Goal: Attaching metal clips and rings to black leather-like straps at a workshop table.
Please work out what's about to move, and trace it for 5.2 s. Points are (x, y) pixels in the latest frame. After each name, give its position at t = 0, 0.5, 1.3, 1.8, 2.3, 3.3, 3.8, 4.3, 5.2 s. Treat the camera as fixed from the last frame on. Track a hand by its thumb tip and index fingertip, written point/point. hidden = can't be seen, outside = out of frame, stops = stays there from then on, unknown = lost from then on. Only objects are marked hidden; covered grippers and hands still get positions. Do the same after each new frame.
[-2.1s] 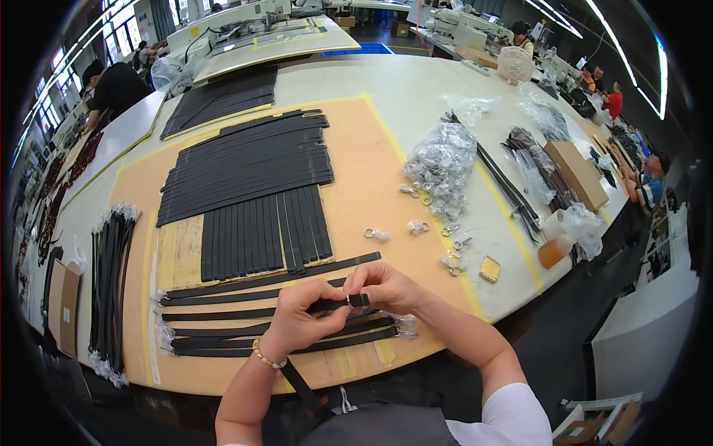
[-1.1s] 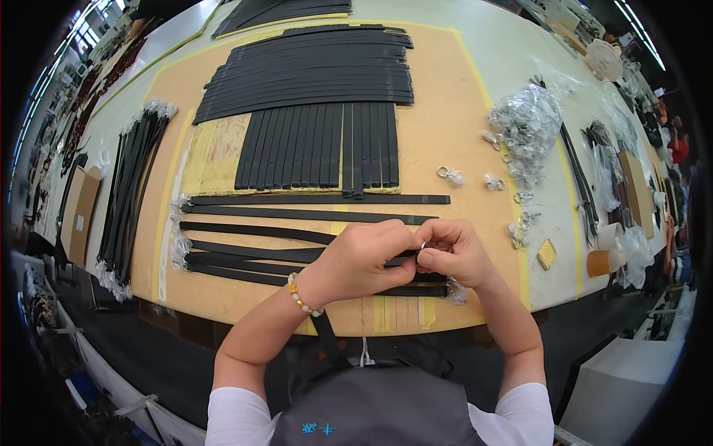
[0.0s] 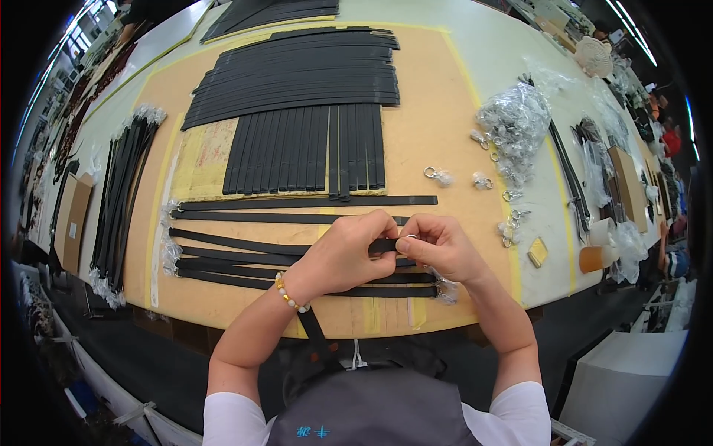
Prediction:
black leather strap: (297, 219) (297, 219) (297, 219) (297, 219) (297, 219) (279, 230) (289, 233) (285, 239) (294, 239)
plastic-wrapped metal clip with ring: (409, 239) (401, 241) (399, 243) (398, 240) (409, 246) (429, 257) (429, 257) (429, 257) hidden
plastic-wrapped metal clip with ring: (481, 181) (481, 181) (481, 181) (481, 181) (481, 181) (413, 213) (422, 225) (416, 231) (405, 250)
left hand: (391, 254)/(390, 235) (383, 257)/(382, 241) (381, 260)/(380, 244) (385, 254)/(375, 242) (400, 271)/(388, 273) (376, 221)/(377, 204) (388, 226)/(386, 211) (384, 240)/(383, 220) (393, 258)/(392, 244)
right hand: (399, 242)/(401, 247) (387, 245)/(389, 247) (383, 255)/(389, 261) (388, 247)/(399, 251) (404, 251)/(403, 257) (421, 224)/(432, 214) (426, 238)/(444, 238) (423, 241)/(439, 221) (418, 250)/(410, 239)

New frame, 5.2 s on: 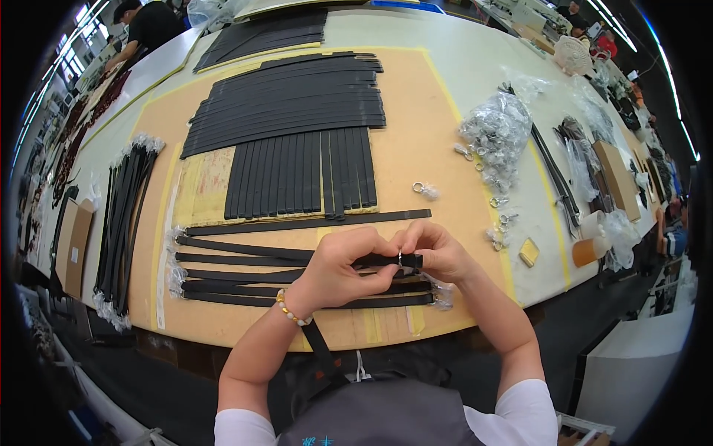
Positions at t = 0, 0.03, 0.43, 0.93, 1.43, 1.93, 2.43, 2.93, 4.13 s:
left hand: (391, 267)/(389, 254) (391, 268)/(389, 255) (387, 269)/(387, 256) (387, 269)/(384, 252) (388, 269)/(385, 251) (392, 270)/(389, 252) (385, 275)/(385, 261) (384, 271)/(382, 259) (371, 257)/(367, 251)
right hand: (413, 258)/(405, 248) (413, 259)/(405, 250) (394, 262)/(393, 260) (395, 258)/(397, 261) (394, 258)/(398, 261) (396, 257)/(398, 259) (389, 263)/(390, 265) (386, 260)/(394, 275) (407, 255)/(397, 265)

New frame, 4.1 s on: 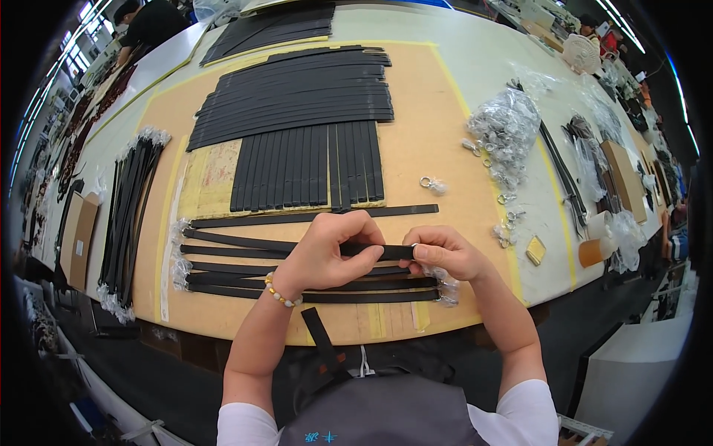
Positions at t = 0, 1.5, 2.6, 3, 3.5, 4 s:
left hand: (378, 251)/(374, 245) (385, 262)/(382, 262) (382, 257)/(382, 259) (386, 267)/(385, 259) stops
right hand: (415, 249)/(405, 259) (405, 261)/(404, 270) (401, 252)/(398, 267) stops

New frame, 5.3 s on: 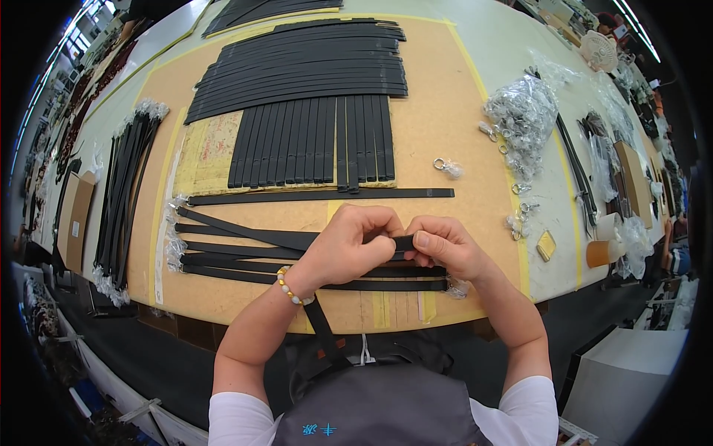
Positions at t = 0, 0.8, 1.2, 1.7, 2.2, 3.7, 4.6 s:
black leather strap: (321, 195) (321, 195) (321, 195) (321, 195) (311, 210) (293, 230) (303, 229)
plastic-wrapped metal clip with ring: (419, 236) (416, 237) (419, 236) (445, 262) (452, 267) stops
plastic-wrapped metal clip with ring: (447, 167) (447, 167) (447, 167) (447, 167) (447, 167) (429, 207) (423, 227)
left hand: (389, 241)/(396, 246) (394, 253)/(394, 250) (395, 253)/(398, 250) (406, 263)/(406, 254) (397, 224)/(402, 210) (394, 219)/(394, 200) (404, 236)/(403, 220)
right hand: (414, 235)/(409, 253) (411, 237)/(407, 254) (415, 233)/(410, 253) (443, 204)/(435, 219) (423, 221)/(426, 212) (438, 207)/(433, 194) (435, 220)/(427, 208)

